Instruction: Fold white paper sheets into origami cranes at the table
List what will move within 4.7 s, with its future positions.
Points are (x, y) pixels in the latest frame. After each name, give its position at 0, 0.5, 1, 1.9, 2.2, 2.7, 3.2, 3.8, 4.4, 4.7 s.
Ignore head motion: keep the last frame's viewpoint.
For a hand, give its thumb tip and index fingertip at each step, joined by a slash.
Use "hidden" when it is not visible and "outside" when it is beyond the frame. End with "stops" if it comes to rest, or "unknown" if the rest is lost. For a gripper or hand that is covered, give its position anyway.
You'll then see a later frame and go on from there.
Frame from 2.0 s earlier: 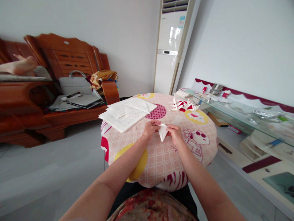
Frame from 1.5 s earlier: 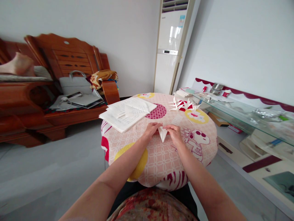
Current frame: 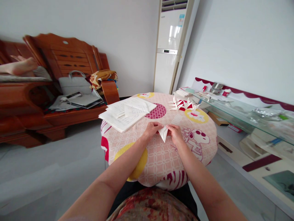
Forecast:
partly folded white origami paper: (164, 133) (164, 134) (165, 133) (165, 129) (162, 127) (160, 126) (161, 127) (160, 125) stops
left hand: (164, 126)/(162, 129) (165, 127)/(161, 130) (164, 125)/(160, 129) (164, 125)/(163, 125) (161, 123)/(161, 125) (157, 120)/(158, 125) (159, 123)/(160, 122) (155, 122)/(155, 124) stops
right hand: (165, 126)/(166, 129) (165, 127)/(167, 130) (166, 126)/(168, 130) (165, 125)/(163, 126) (163, 129)/(163, 121) (164, 127)/(162, 122) (166, 125)/(163, 124) (165, 128)/(164, 125) (163, 128)/(161, 125) (162, 131)/(160, 125)

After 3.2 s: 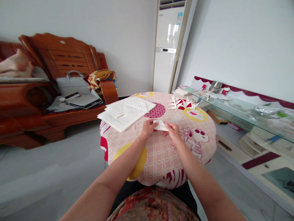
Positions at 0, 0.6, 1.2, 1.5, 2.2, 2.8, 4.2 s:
left hand: (158, 122)/(159, 121) (154, 121)/(155, 123) (155, 121)/(154, 123) (154, 123)/(155, 122) (152, 124)/(155, 121) (155, 125)/(157, 121) (156, 122)/(159, 120)
right hand: (165, 124)/(162, 123) (164, 127)/(163, 124) (163, 128)/(160, 124) (161, 130)/(160, 124) (160, 131)/(157, 127) (165, 128)/(160, 126) (162, 132)/(160, 129)

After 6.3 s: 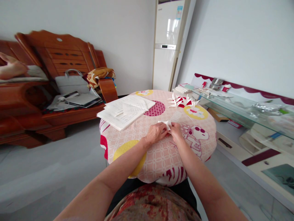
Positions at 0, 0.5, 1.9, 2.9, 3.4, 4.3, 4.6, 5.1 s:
partly folded white origami paper: (167, 125) (161, 126) (159, 125) (160, 124) (159, 124) (161, 126) stops
left hand: (168, 131)/(166, 132) (156, 124)/(156, 126) (157, 122)/(155, 125) (154, 112)/(159, 123) (156, 114)/(158, 124) (157, 124)/(157, 128) (156, 124)/(157, 127) (158, 122)/(157, 127)
right hand: (166, 125)/(166, 127) (166, 128)/(166, 132) (158, 133)/(159, 136) (158, 131)/(157, 133) (158, 131)/(157, 132) (166, 128)/(165, 129) stops

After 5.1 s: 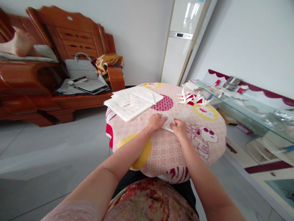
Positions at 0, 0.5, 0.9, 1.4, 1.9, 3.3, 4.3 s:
partly folded white origami paper: (168, 123) (166, 122) (166, 123) (166, 125) (166, 125) (166, 126) (161, 122)
left hand: (165, 117)/(163, 122) (160, 116)/(161, 113) (162, 114)/(166, 115) (162, 122)/(162, 122) (162, 122)/(163, 120) (163, 128)/(170, 128) (153, 117)/(156, 116)
right hand: (172, 124)/(170, 126) (173, 126)/(169, 128) (171, 131)/(168, 128) (174, 131)/(169, 130) (173, 131)/(170, 133) (164, 129)/(164, 120) (161, 134)/(160, 125)

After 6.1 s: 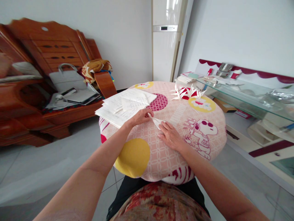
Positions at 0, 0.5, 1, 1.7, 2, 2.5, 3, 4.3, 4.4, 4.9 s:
partly folded white origami paper: (157, 122) (157, 123) (157, 122) (159, 124) (160, 125) (159, 125) (159, 123) (164, 125) stops
left hand: (149, 119)/(152, 118) (151, 118)/(152, 120) (148, 115)/(151, 115) (160, 137)/(162, 124) (159, 136)/(161, 124) (156, 133)/(158, 122) (155, 127)/(152, 115) (163, 130)/(164, 122) (163, 129)/(163, 123) (162, 120)/(155, 124)
right hand: (159, 135)/(157, 127) (159, 135)/(158, 127) (158, 135)/(157, 127) (161, 135)/(160, 124) (160, 135)/(159, 125) (159, 135)/(159, 127) (162, 138)/(162, 128) (172, 131)/(169, 132) (173, 129)/(169, 130) (171, 122)/(171, 125)

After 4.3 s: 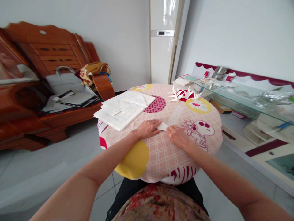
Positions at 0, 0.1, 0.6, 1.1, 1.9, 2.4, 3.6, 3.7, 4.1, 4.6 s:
partly folded white origami paper: (163, 126) (163, 125) (162, 125) (160, 129) (165, 130) (167, 131) stops
left hand: (162, 131)/(162, 123) (162, 131)/(162, 125) (160, 121)/(154, 126) (157, 125)/(156, 126) (158, 130)/(161, 131) (161, 133)/(167, 128) (163, 133)/(168, 129) (166, 133)/(169, 130) (172, 134)/(171, 129) (172, 131)/(168, 130)
right hand: (170, 132)/(167, 133) (171, 130)/(168, 132) (170, 123)/(169, 126) (169, 129)/(171, 133) (172, 131)/(171, 132) (174, 129)/(174, 132) stops

